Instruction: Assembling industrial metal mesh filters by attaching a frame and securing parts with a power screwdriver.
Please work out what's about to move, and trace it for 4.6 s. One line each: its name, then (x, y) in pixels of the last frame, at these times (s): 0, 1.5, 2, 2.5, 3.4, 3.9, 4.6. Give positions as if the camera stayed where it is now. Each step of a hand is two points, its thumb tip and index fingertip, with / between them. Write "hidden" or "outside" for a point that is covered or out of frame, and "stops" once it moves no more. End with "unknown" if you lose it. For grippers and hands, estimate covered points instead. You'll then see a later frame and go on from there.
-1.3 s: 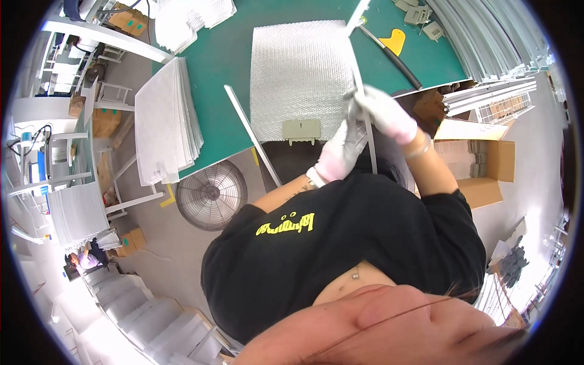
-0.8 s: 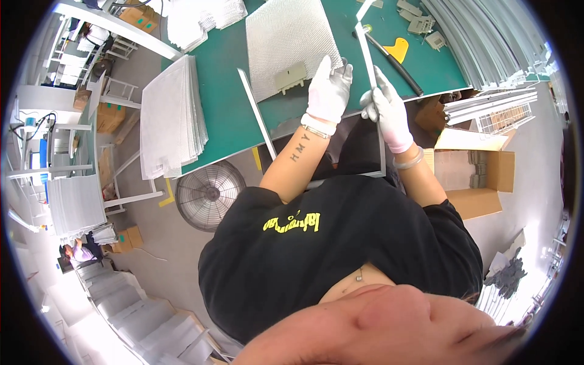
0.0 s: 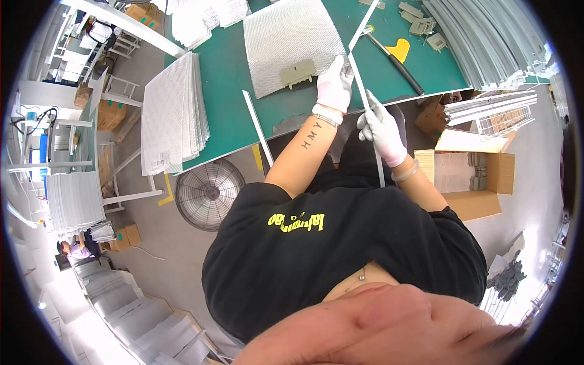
metal mesh filter panel with latch: (292, 46) (303, 41) (303, 40) (286, 46) (298, 51) (307, 28) outside
aluminum filter frame: (369, 111) (372, 116) (372, 117) (374, 106) (385, 118) (396, 132) (358, 57)
left hand: (337, 58)/(339, 55) (349, 62)/(354, 63) (350, 64)/(355, 62) (334, 56)/(343, 54) (257, 86)/(267, 79) (259, 95)/(248, 78) (205, 40)/(200, 30)
right hand: (367, 110)/(364, 94) (370, 121)/(371, 102) (370, 118)/(370, 100) (370, 101)/(365, 85) (355, 63)/(352, 64) (393, 75)/(382, 50) outside

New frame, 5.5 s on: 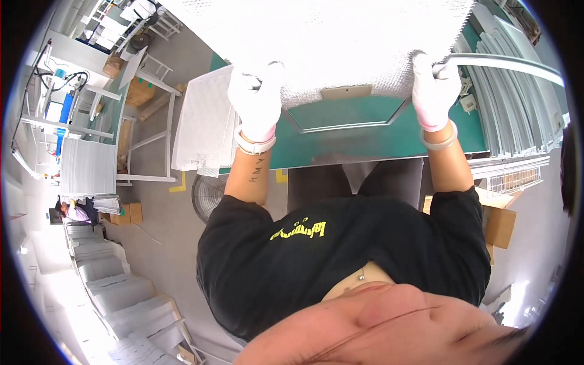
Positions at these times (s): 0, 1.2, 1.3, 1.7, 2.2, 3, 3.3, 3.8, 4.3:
metal mesh filter panel with latch: (342, 41) (337, 73) (339, 83) (351, 130) (358, 191) (344, 87) (343, 86) (356, 182) (362, 192)
aluminum filter frame: (398, 111) (407, 74) (403, 90) (371, 116) (410, 151) (411, 76) (404, 84) (404, 134) (415, 148)
left hand: (277, 68)/(265, 75) (307, 115)/(284, 101) (280, 97)/(268, 80) (279, 152)/(299, 139) (336, 156)/(341, 139) (283, 73)/(272, 60) (279, 81)/(273, 73) (315, 177)/(325, 161) (309, 140)/(317, 132)
right hand: (411, 52)/(423, 69) (389, 103)/(396, 84) (421, 72)/(414, 66) (447, 102)/(437, 106) (433, 219)/(450, 201) (376, 125)/(395, 97) (410, 85)/(407, 73) (439, 181)/(447, 179) (433, 206)/(438, 197)

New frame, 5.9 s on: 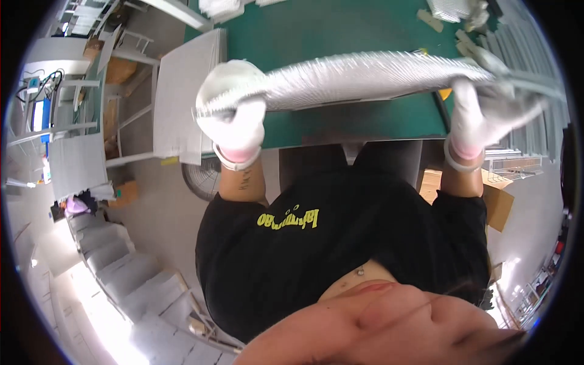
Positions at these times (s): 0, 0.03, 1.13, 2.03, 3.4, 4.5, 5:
metal mesh filter panel with latch: (351, 79) (351, 74) (316, 80) (319, 72) (305, 50) (299, 45) (276, 49)
aluminum filter frame: (401, 96) (408, 94) (295, 29) (301, 17) (314, 21) (308, 15) (260, 54)
mallet with black handle: (443, 109) (443, 109) (443, 109) (443, 109) (440, 98) (440, 123) (440, 123)
left hand: (262, 103)/(253, 96) (256, 86)/(249, 81) (252, 44)/(185, 45) (250, 43)/(224, 25) (429, 65)/(427, 23) (430, 57)/(424, 55) (433, 71)/(421, 65)
right hand: (462, 86)/(538, 73) (454, 71)/(534, 53) (382, 37)/(324, 18) (415, 23)/outside (447, 117)/(445, 90) unknown

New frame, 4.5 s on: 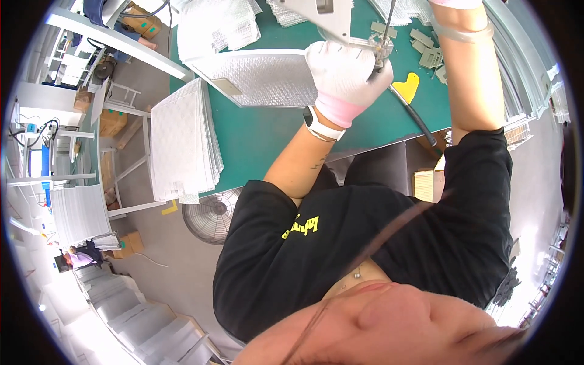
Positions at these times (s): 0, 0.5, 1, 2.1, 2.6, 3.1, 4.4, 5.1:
metal mesh filter panel with latch: (266, 79) (247, 87) (251, 103) (370, 174) (377, 179) (380, 178) (358, 164) hidden
aluminum filter frame: (269, 52) (234, 93) (246, 107) (363, 147) (370, 159) (371, 161) (348, 124) hidden
power screwdriver with screw feeder: hidden (310, 21) (303, 44) (344, 73) (355, 94) (318, 101) hidden hidden
left hand: (381, 61)/(374, 61) (387, 73)/(375, 71) (384, 79)/(376, 76) (348, 151)/(338, 144) (357, 164)/(349, 155) (359, 168)/(355, 152) (345, 137)/(329, 121) (196, 200)/(173, 181)

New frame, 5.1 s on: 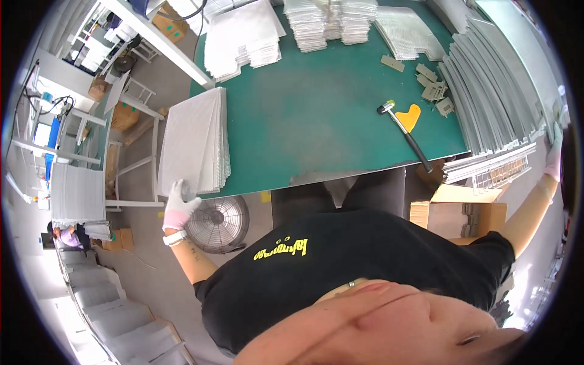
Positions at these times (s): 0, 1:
notched metal mesh sheet: (190, 141) (301, 120)
left hand: (198, 200)/(179, 178) (302, 136)/(295, 120)
right hand: (556, 135)/(555, 127) (310, 96)/(301, 84)

